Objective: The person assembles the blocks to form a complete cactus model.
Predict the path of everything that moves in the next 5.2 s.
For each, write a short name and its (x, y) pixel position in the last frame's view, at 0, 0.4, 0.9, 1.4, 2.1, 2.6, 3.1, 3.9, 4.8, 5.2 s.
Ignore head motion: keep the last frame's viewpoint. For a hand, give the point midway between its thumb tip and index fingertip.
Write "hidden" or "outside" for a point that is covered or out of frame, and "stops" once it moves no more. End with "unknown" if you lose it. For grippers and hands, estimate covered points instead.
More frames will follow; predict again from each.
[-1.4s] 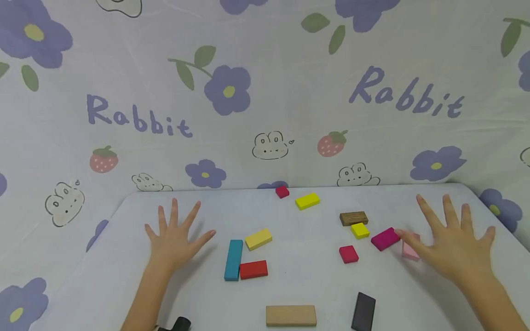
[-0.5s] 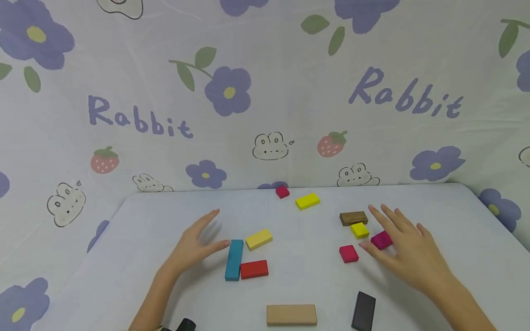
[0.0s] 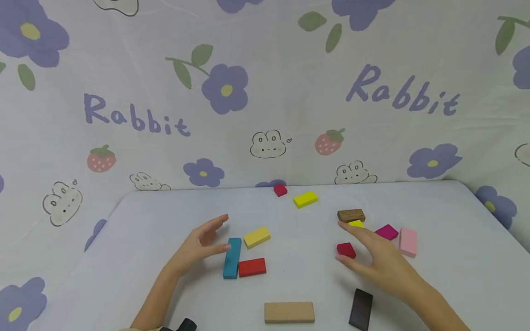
long blue block: (232, 258) (232, 258) (232, 258) (232, 257) (229, 256) (229, 251) (237, 246) (260, 236) (281, 234) (286, 238)
long light wooden block: (289, 312) (289, 312) (289, 312) (289, 312) (289, 311) (291, 306) (295, 299) (292, 296) (295, 298) (308, 298)
left hand: (237, 225) (242, 233) (246, 245) (245, 249) (243, 246) (242, 240) (250, 236) (269, 226) (288, 225) (294, 229)
right hand: (335, 234) (316, 251) (302, 275) (300, 294) (301, 298) (303, 295) (304, 291) (284, 276) (285, 282) (298, 280)

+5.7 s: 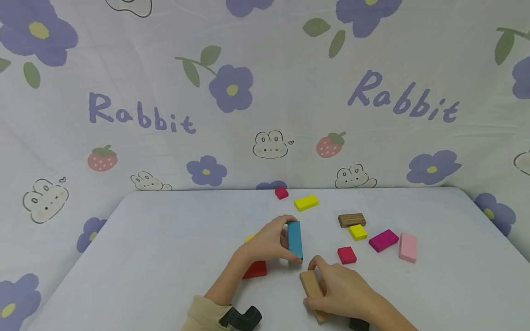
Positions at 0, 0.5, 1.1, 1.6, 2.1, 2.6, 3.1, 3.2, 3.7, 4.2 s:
long light wooden block: (315, 295) (316, 294) (314, 292) (314, 292) (307, 291) (304, 292) stops
right hand: (307, 276) (308, 275) (316, 276) (317, 277) (311, 276) (305, 279) (299, 285) stops

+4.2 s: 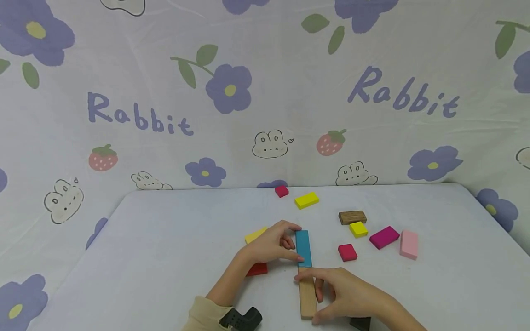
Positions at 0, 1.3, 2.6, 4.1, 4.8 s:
long blue block: (304, 248) (305, 260) stops
long light wooden block: (307, 292) (308, 307) stops
black-brown block: (360, 324) (360, 324) (362, 309) (353, 295) (340, 270)
left hand: (303, 236) (302, 233) (311, 251) (311, 271) (311, 272)
right hand: (302, 285) (310, 286) (355, 288) (350, 281) (339, 261)

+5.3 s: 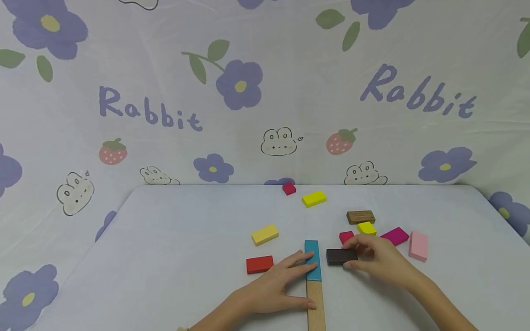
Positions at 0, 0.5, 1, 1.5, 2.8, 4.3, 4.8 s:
black-brown block: (342, 257) (337, 247) (334, 246) stops
crimson square block: (347, 237) (344, 230) (343, 229) (343, 229) (343, 230) (328, 225) (317, 227)
right hand: (340, 249) (336, 241) (333, 240) (331, 241) (338, 224) (325, 221) (315, 222)

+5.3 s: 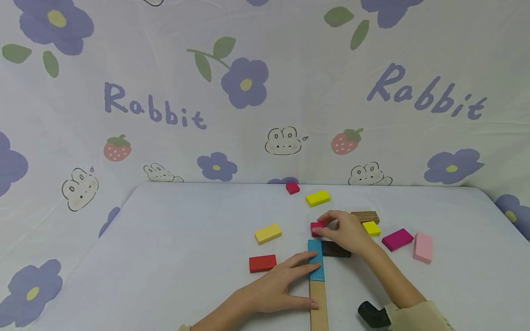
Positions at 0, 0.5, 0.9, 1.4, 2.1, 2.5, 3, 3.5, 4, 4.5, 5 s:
right hand: (316, 221) (318, 222) (317, 224) (316, 225) (316, 225) (316, 225) (318, 224) (342, 221) (377, 221) (405, 227) (411, 234)

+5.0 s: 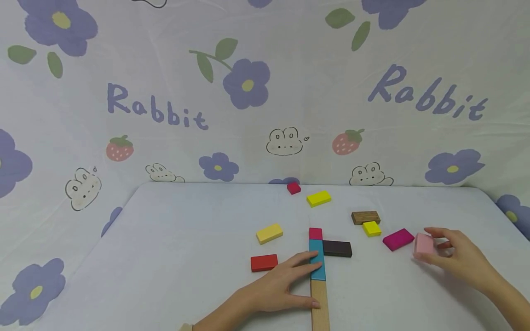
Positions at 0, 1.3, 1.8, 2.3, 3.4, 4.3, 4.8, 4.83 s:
light pink block: (424, 246) (424, 245) (422, 241) (415, 237) (383, 229) (359, 232) (353, 231) (353, 231)
right hand: (412, 235) (415, 236) (414, 232) (405, 229) (377, 223) (353, 225) (349, 222) (349, 222)

